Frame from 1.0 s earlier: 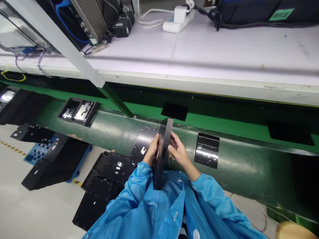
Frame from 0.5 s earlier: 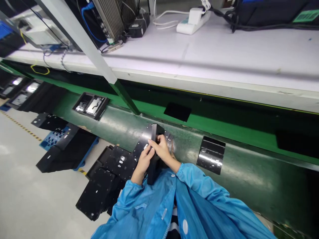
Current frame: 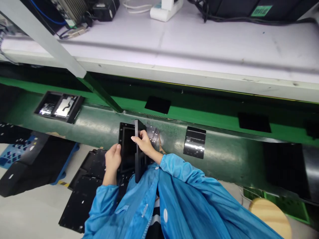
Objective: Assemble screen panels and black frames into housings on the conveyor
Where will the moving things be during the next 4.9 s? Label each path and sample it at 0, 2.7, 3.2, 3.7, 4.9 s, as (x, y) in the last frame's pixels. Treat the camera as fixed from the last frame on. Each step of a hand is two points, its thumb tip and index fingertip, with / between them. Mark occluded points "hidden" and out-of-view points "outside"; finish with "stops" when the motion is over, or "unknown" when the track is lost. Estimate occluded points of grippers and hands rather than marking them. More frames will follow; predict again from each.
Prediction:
black housing with back plate: (140, 150) (186, 146) stops
black bezel frame: (128, 147) (141, 143) stops
glossy black screen panel: (158, 105) (209, 140) (193, 144) (192, 146) (192, 142)
left hand: (121, 144)/(123, 145) (179, 156)/(174, 150) (172, 155)/(168, 153) (173, 157)/(168, 155) (171, 161)/(167, 158)
right hand: (131, 137)/(138, 137) (191, 142)/(189, 143) (185, 140)/(186, 142) (186, 143)/(191, 143) (188, 165)/(192, 165)

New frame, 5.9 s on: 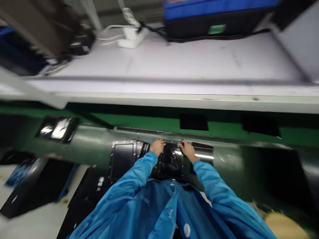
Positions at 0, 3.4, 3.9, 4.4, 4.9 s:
black housing with back plate: hidden (129, 156) (131, 160) (120, 157) (133, 159)
left hand: (164, 145)/(163, 143) (126, 153)/(111, 152) (127, 166)/(128, 156) (108, 165)/(112, 167) (97, 162)/(102, 163)
right hand: (178, 145)/(180, 143) (162, 151)/(163, 152) (126, 154)/(128, 155) (104, 160)/(115, 154) (130, 149)/(134, 145)

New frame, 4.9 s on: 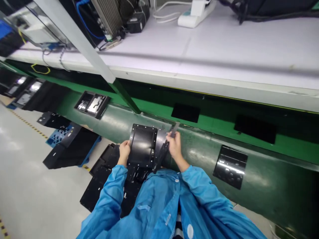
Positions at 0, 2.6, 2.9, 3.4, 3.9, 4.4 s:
black housing with back plate: (166, 147) (193, 155) stops
glossy black screen panel: (185, 112) (199, 157) (188, 158) (188, 155) stops
left hand: (129, 142)/(132, 144) (197, 157)/(198, 155) (189, 156)/(186, 155) (187, 154)/(185, 151) (182, 154)/(181, 149) (177, 166)/(174, 161)

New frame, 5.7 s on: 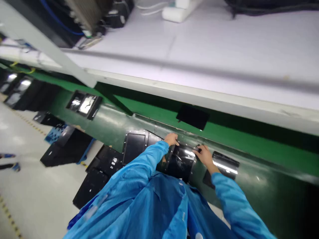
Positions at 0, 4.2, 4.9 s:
black housing with back plate: (153, 141) (166, 159) (173, 156)
left hand: (178, 145)/(177, 140) (167, 162)/(160, 149) (168, 165)/(169, 162)
right hand: (193, 148)/(196, 148) (170, 155)/(171, 153) (169, 156)/(173, 154)

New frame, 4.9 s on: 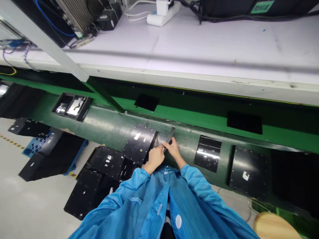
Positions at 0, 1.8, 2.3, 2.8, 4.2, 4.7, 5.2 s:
glossy black screen panel: (147, 102) (136, 96) (166, 116) (174, 142) (170, 143) (172, 143) (172, 146)
left hand: (163, 148)/(163, 148) (133, 94)/(130, 94) (155, 122)/(155, 120) (167, 156)/(165, 154) (161, 152)/(158, 148) (162, 156)/(159, 151) (162, 159)/(159, 152)
right hand: (162, 140)/(167, 140) (171, 144)/(171, 144) (168, 128)/(163, 130) (182, 144)/(175, 147) (175, 142)/(178, 140) (177, 156)/(183, 152) (179, 162)/(182, 164)

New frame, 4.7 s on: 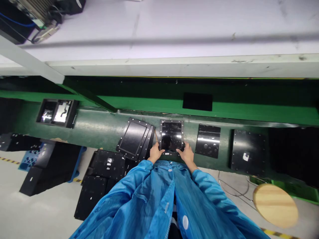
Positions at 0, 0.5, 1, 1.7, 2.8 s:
glossy black screen panel: (171, 137) (172, 141) (172, 141) (172, 145) (175, 139)
left hand: (164, 151)/(160, 146) (164, 154)/(160, 148) (163, 154)/(160, 149) (168, 129)/(166, 125) (150, 143)/(145, 135)
right hand: (178, 149)/(184, 144) (181, 154)/(185, 156) (181, 157)/(184, 157) (182, 130)/(185, 127) (169, 141)/(168, 141)

